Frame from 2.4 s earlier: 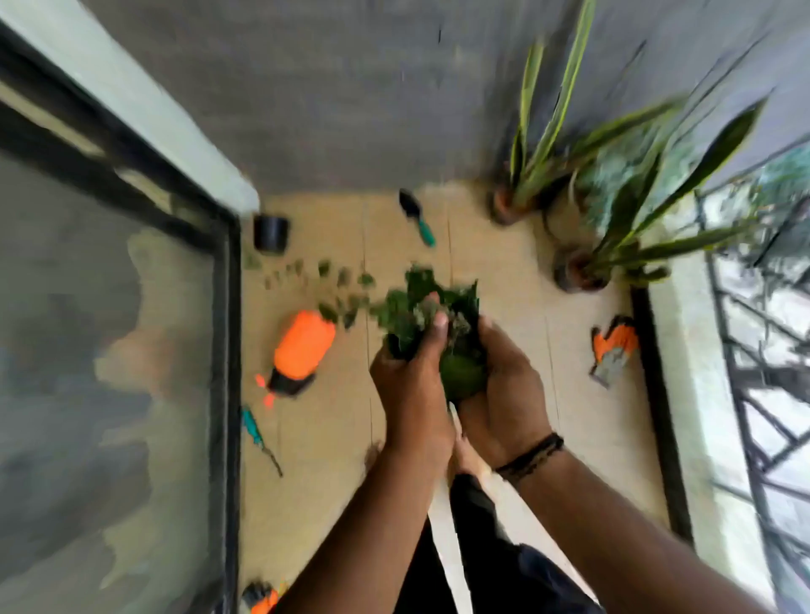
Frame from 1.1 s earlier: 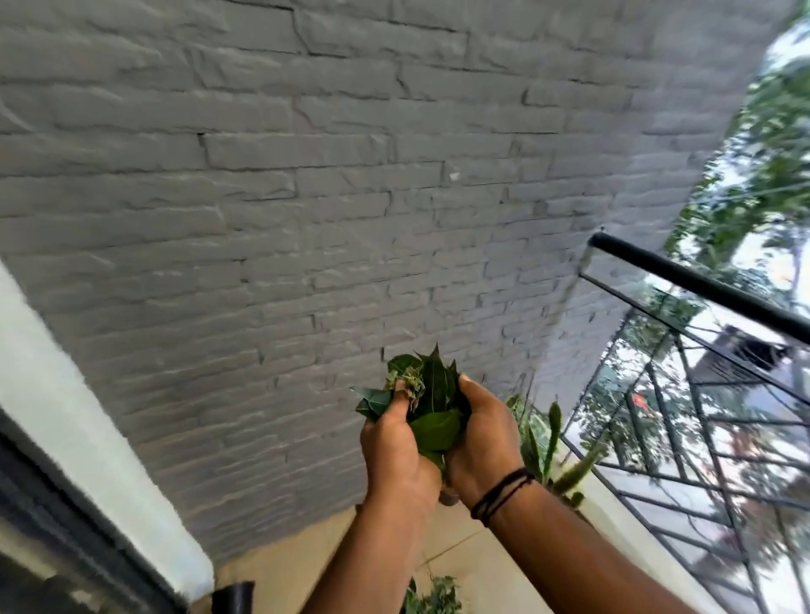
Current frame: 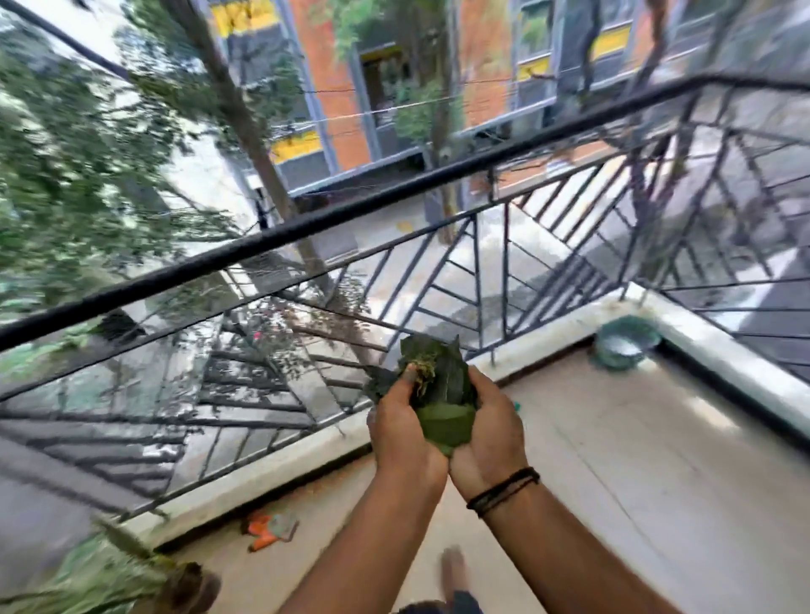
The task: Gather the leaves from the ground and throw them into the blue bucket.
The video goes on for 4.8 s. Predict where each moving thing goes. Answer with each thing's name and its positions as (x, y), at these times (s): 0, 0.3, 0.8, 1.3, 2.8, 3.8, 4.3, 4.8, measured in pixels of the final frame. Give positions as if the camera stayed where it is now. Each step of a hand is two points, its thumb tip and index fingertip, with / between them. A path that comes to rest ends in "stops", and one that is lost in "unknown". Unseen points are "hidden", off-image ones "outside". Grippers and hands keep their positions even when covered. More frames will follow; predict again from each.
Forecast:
bunch of green leaves: (433, 390) (554, 312) outside outside outside hidden hidden hidden
left hand: (426, 371)/(435, 363) (545, 292)/(554, 290) outside outside outside outside outside outside
right hand: (469, 372)/(440, 362) (575, 296)/(554, 296) outside outside outside (562, 512)/(588, 525) (378, 457)/(390, 472) (260, 490)/(265, 504)

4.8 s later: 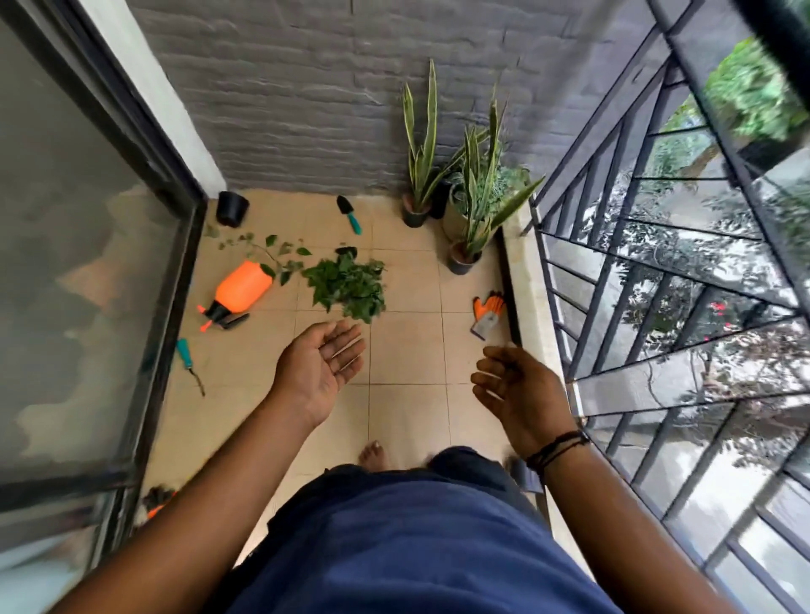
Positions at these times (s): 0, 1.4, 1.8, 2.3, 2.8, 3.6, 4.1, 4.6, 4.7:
pile of green and dried leaves: (347, 286) (345, 277) (336, 268) (333, 265) stops
left hand: (336, 321)/(352, 321) (343, 320)/(307, 294) (344, 319)/(308, 293) (345, 321)/(311, 292) (346, 317)/(304, 300) stops
right hand: (498, 347)/(480, 352) (361, 319)/(372, 289) (354, 279)/(354, 256) (344, 282)/(343, 266) (338, 298)/(328, 285) (363, 281)/(379, 268) (366, 257)/(376, 249) (352, 251)/(354, 245) (345, 249)/(346, 239)

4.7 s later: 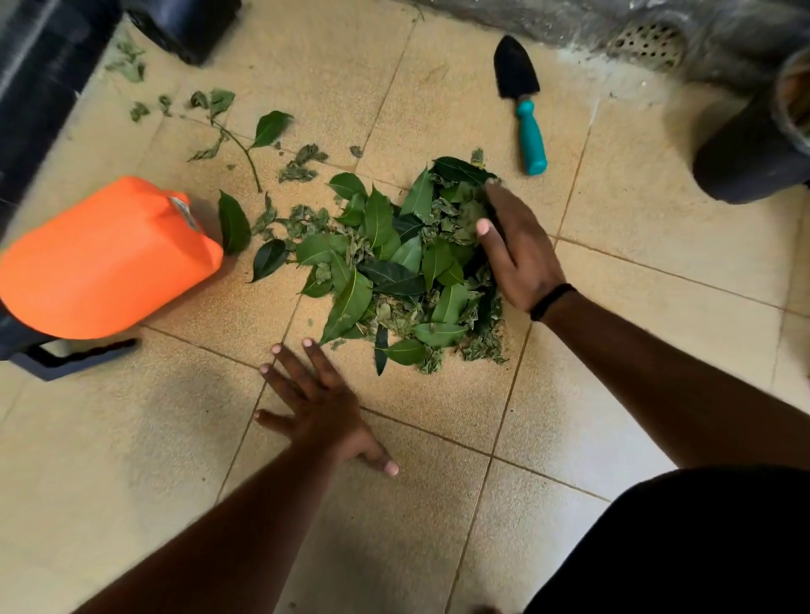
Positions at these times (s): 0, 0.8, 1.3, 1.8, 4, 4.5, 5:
pile of green and dried leaves: (408, 263) (404, 289) (410, 290) (416, 282) (383, 278) stops
left hand: (406, 469)/(296, 346) (397, 460)/(294, 348) stops
right hand: (480, 225)/(492, 188) (268, 258)/(242, 205) (293, 270)/(284, 246) (327, 191)/(342, 165) (336, 144)/(340, 117) unknown

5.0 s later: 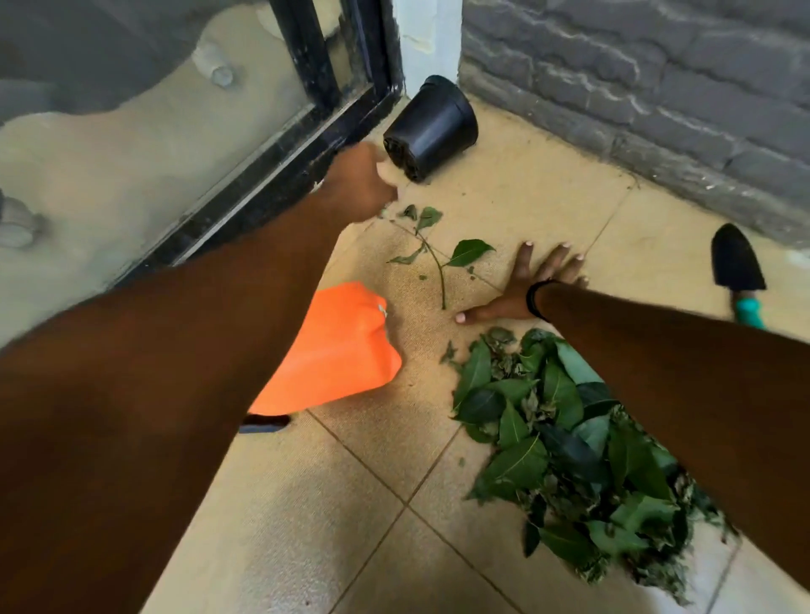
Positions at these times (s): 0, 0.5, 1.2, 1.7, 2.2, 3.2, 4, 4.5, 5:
pile of green and dried leaves: (570, 449) (570, 449) (570, 449) (570, 449) (570, 449) (570, 449) (581, 465) (619, 498) (621, 512)
thin leafy sprig: (438, 258) (438, 258) (442, 259) (440, 261) (444, 265) (507, 314) hidden hidden hidden
left hand: (393, 188)/(381, 159) (383, 202)/(367, 154) (413, 248)/(435, 243) (379, 193)/(379, 148) (431, 230)/(400, 227) (496, 273)/(492, 238) (484, 308)/(428, 276) (573, 438)/(550, 377) (577, 450)/(553, 384)
right hand: (457, 324)/(532, 246) (453, 319)/(529, 245) (455, 319)/(530, 243) (455, 319)/(530, 243) (455, 317)/(534, 242) (488, 354)/(535, 279) (540, 393)/(548, 335) (656, 369)/(667, 341) (660, 359)/(643, 354)

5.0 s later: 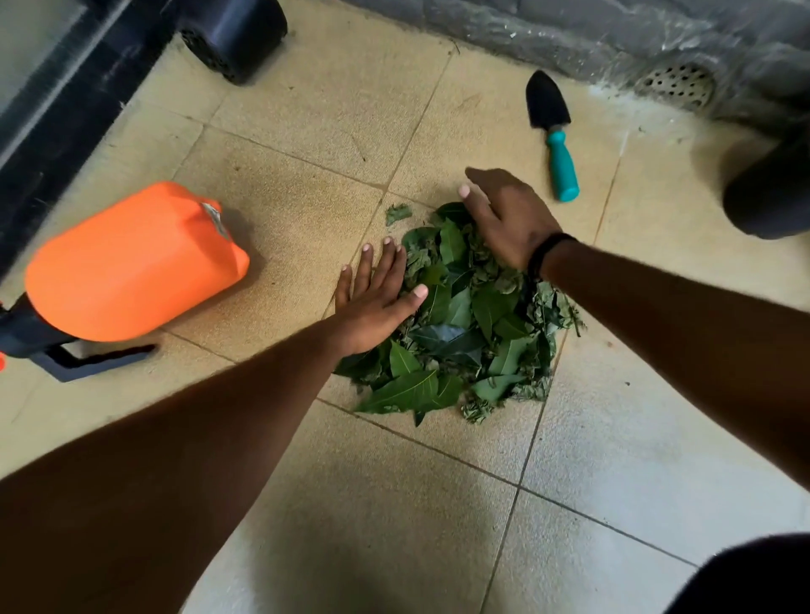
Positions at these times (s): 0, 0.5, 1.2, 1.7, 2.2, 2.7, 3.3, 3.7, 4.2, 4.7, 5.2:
pile of green and dried leaves: (456, 323) (452, 324) (449, 324) (457, 341) stops
handful of green and dried leaves: hidden hidden (480, 260) (495, 221) (468, 231) (427, 245) (409, 248) (455, 243) (465, 245) (452, 261) (441, 269)
left hand: (423, 291)/(403, 246) (424, 291)/(404, 250) (414, 272)/(405, 240) (420, 159)/(426, 162) (484, 178)/(515, 200) (436, 226)/(444, 222) (401, 235)/(410, 226) (442, 238)/(456, 231) (484, 235)/(475, 240) (460, 253)/(437, 245) (445, 270)/(448, 270)
right hand: (463, 183)/(467, 195) (452, 202)/(450, 216) (487, 276)/(478, 249) (493, 218)/(477, 204) (464, 224)/(468, 215) (475, 236)/(475, 224) (472, 261)/(460, 257) (460, 240)/(463, 233) (470, 245)/(481, 247) (506, 239)/(492, 235) (472, 349)/(480, 265)

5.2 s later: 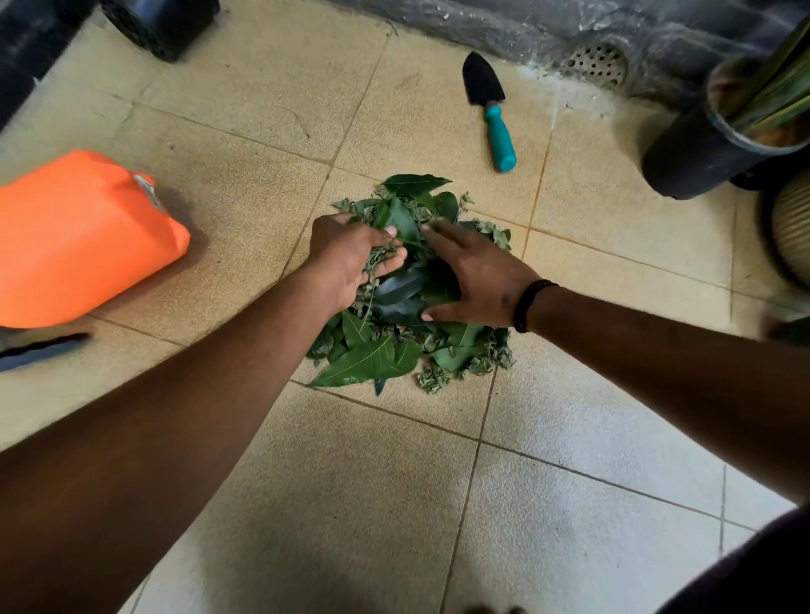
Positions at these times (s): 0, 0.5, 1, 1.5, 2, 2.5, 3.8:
left hand: (395, 235)/(397, 236) (389, 239)/(380, 235) (398, 215)/(409, 220) (405, 243)/(397, 227) (406, 263)/(383, 234) (404, 236)/(368, 233) unknown
right hand: (426, 312)/(428, 230) (462, 238)/(435, 223) (426, 241)/(405, 227) (465, 207)/(431, 194) (418, 303)/(423, 245) (450, 240)/(436, 215) unknown

